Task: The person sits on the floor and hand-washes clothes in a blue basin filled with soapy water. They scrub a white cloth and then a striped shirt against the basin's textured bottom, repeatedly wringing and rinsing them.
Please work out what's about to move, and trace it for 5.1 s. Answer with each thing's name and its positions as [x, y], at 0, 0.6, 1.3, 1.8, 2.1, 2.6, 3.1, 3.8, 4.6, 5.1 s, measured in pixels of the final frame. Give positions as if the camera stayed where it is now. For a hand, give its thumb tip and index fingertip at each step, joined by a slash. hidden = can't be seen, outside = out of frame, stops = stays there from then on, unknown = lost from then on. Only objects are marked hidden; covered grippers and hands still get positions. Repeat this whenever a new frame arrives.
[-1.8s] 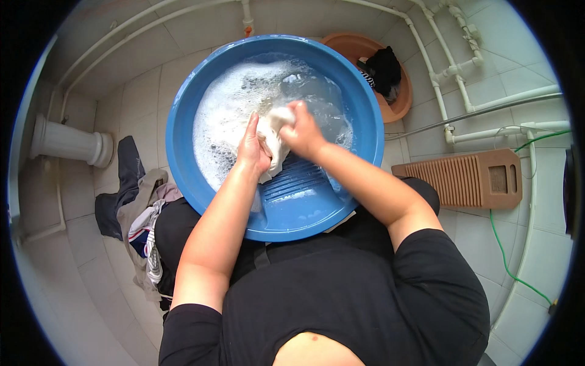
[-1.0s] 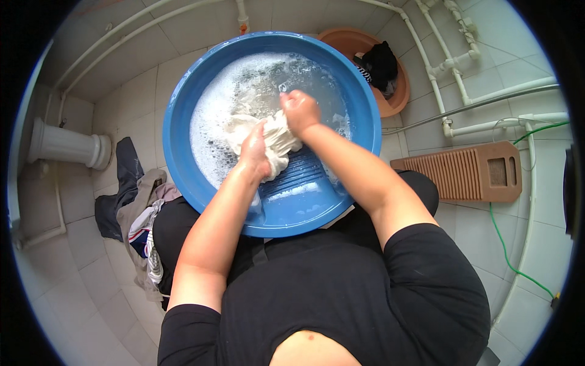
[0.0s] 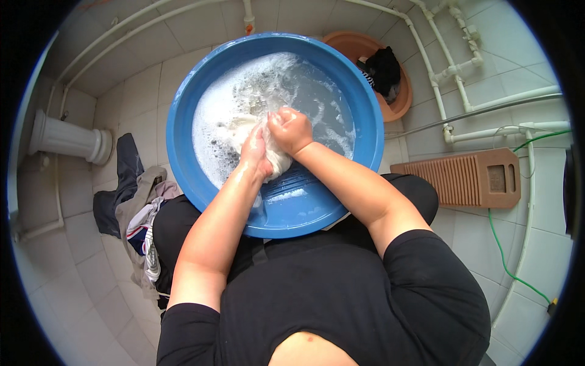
white cloth: [271, 146] [265, 130] [267, 138] [259, 128] [265, 133] [279, 125] [263, 114] [262, 138] [269, 136] [273, 149]
left hand: [261, 116]/[276, 117] [259, 121]/[272, 122] [247, 113]/[250, 103] [250, 115]/[257, 118] [254, 121]/[259, 117] [253, 112]/[254, 108] [234, 112]/[246, 106] [254, 121]/[263, 118] [263, 140]/[255, 119] [305, 188]/[305, 173]
right hand: [264, 122]/[272, 129] [253, 153]/[262, 154] [270, 112]/[274, 107] [262, 116]/[259, 126] [269, 113]/[268, 121] [307, 83]/[312, 90] [247, 140]/[245, 130] [267, 119]/[267, 127] [298, 90]/[294, 91] [272, 142]/[279, 133]

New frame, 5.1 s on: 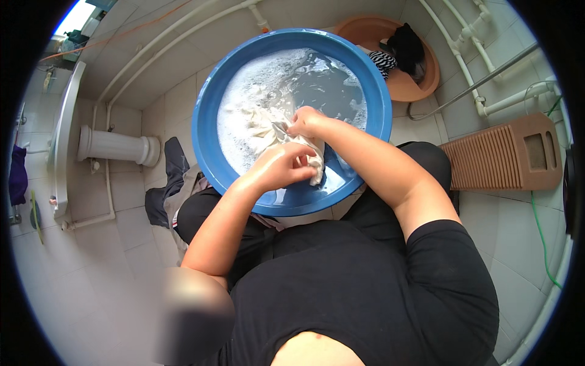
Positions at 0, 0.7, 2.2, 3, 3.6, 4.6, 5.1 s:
white cloth: [283, 135] [304, 127] [284, 135] [292, 126] [299, 128] [301, 122] [303, 128]
left hand: [308, 167]/[309, 154] [281, 104]/[277, 108] [272, 109]/[286, 106] [263, 120]/[268, 105] [271, 116]/[278, 108] [264, 112]/[266, 120] [273, 115]/[267, 110]
right hand: [287, 130]/[297, 122] [304, 80]/[306, 81] [273, 107]/[278, 112] [302, 98]/[307, 102] [302, 105]/[306, 98] [259, 141]/[267, 137] [314, 101]/[325, 103]

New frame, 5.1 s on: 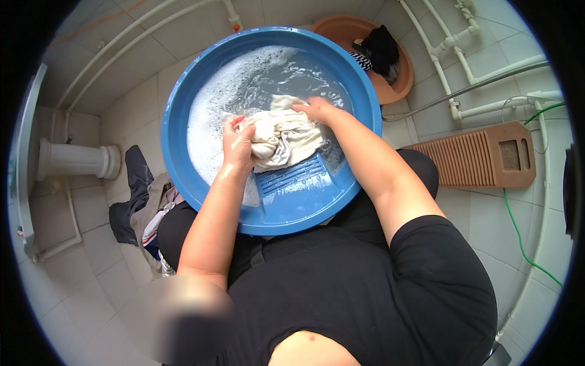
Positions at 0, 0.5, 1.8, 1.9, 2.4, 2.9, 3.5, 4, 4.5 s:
white cloth: [282, 135] [292, 134] [279, 132] [281, 131] [274, 130] [289, 125] [280, 131] [281, 128] [294, 117]
left hand: [253, 123]/[244, 117] [237, 119]/[247, 116] [246, 133]/[225, 124] [251, 144]/[233, 139] [229, 110]/[242, 109] [240, 109]/[256, 113] [242, 107]/[255, 102] [251, 127]/[243, 125] [235, 116]/[250, 114]
right hand: [293, 107]/[302, 107] [237, 163]/[240, 154] [291, 116]/[285, 101] [312, 114]/[311, 105] [280, 108]/[284, 92] [235, 166]/[230, 155] [277, 85]/[282, 85] [284, 105]/[289, 97] [234, 153]/[243, 143]

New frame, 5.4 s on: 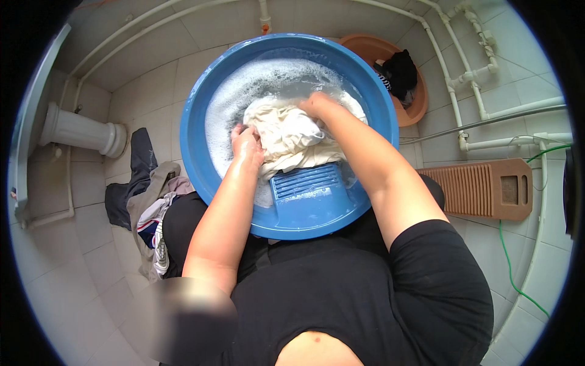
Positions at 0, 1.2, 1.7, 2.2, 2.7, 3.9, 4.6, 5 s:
white cloth: [291, 135] [302, 125] [282, 72] [304, 95] [308, 123] [288, 140] [299, 135] [297, 142]
left hand: [250, 123]/[245, 120] [291, 151]/[271, 123] [311, 128]/[272, 84] [247, 99]/[261, 89] [261, 122]/[298, 104] [270, 112]/[268, 94] [271, 110]/[292, 109] [270, 115]/[299, 115]
right hand: [297, 107]/[308, 107] [319, 110]/[325, 111] outside [392, 62]/[378, 56] [350, 86]/[310, 96] [318, 110]/[281, 126] [319, 112]/[308, 108] [304, 137]/[306, 120]

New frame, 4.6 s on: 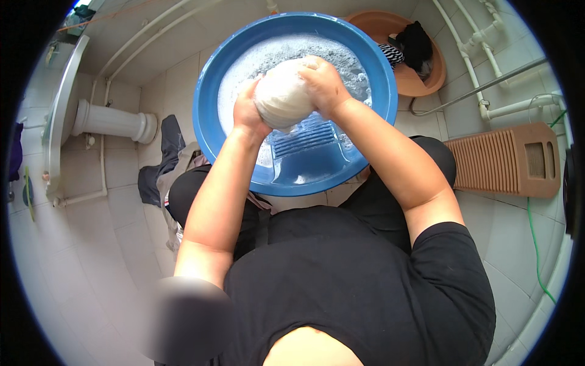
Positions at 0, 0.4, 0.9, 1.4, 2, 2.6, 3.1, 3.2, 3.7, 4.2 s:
white cloth: [283, 94] [279, 99] [280, 92] [282, 87] [278, 102] [279, 119] [274, 103] [280, 103] [285, 103] [403, 21]
left hand: [258, 76]/[279, 74] [252, 79]/[285, 78] [286, 109]/[275, 93] [271, 92]/[257, 74] [263, 84]/[281, 80] [277, 99]/[295, 99] [227, 101]/[240, 85] [226, 110]/[238, 88] [220, 125]/[239, 92] [267, 114]/[276, 107]
right hand: [294, 69]/[286, 69] [277, 91]/[281, 78] [295, 57]/[272, 74] [291, 68]/[286, 59] [282, 87]/[277, 78] [280, 106]/[277, 97] [303, 97]/[301, 84] [318, 77]/[306, 86] [344, 68]/[311, 65] [454, 21]/outside

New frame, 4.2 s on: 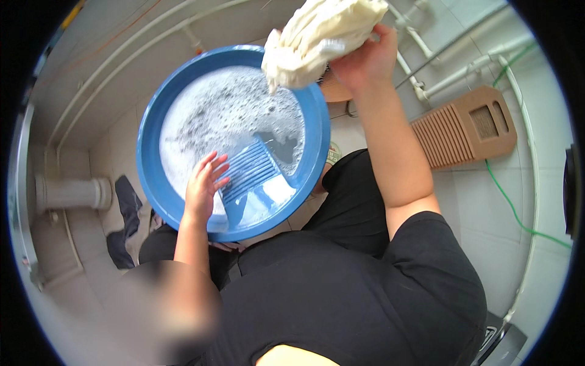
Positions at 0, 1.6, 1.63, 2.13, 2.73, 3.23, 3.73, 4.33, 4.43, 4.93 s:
white cloth: [318, 38] hidden hidden hidden hidden hidden hidden [297, 47] stops
white shirt with thin dark stripes: [154, 287] [154, 287] [154, 287] [154, 287] [168, 279] [126, 316] hidden [106, 175] [134, 173] [208, 169]
left hand: [207, 164]/[215, 153] [118, 175]/[115, 164] [108, 189]/[105, 179] [178, 263]/[175, 263] [187, 271]/[186, 275] [112, 295]/[110, 283] unknown
right hand: [371, 22]/[334, 4] [239, 146]/[233, 130] [238, 150]/[232, 135] [190, 188]/[183, 183] [194, 190]/[192, 187] [203, 185]/[200, 184] [194, 181]/[190, 177] [245, 70]/[233, 83] [262, 71]/[254, 82] [278, 102]/[287, 99]

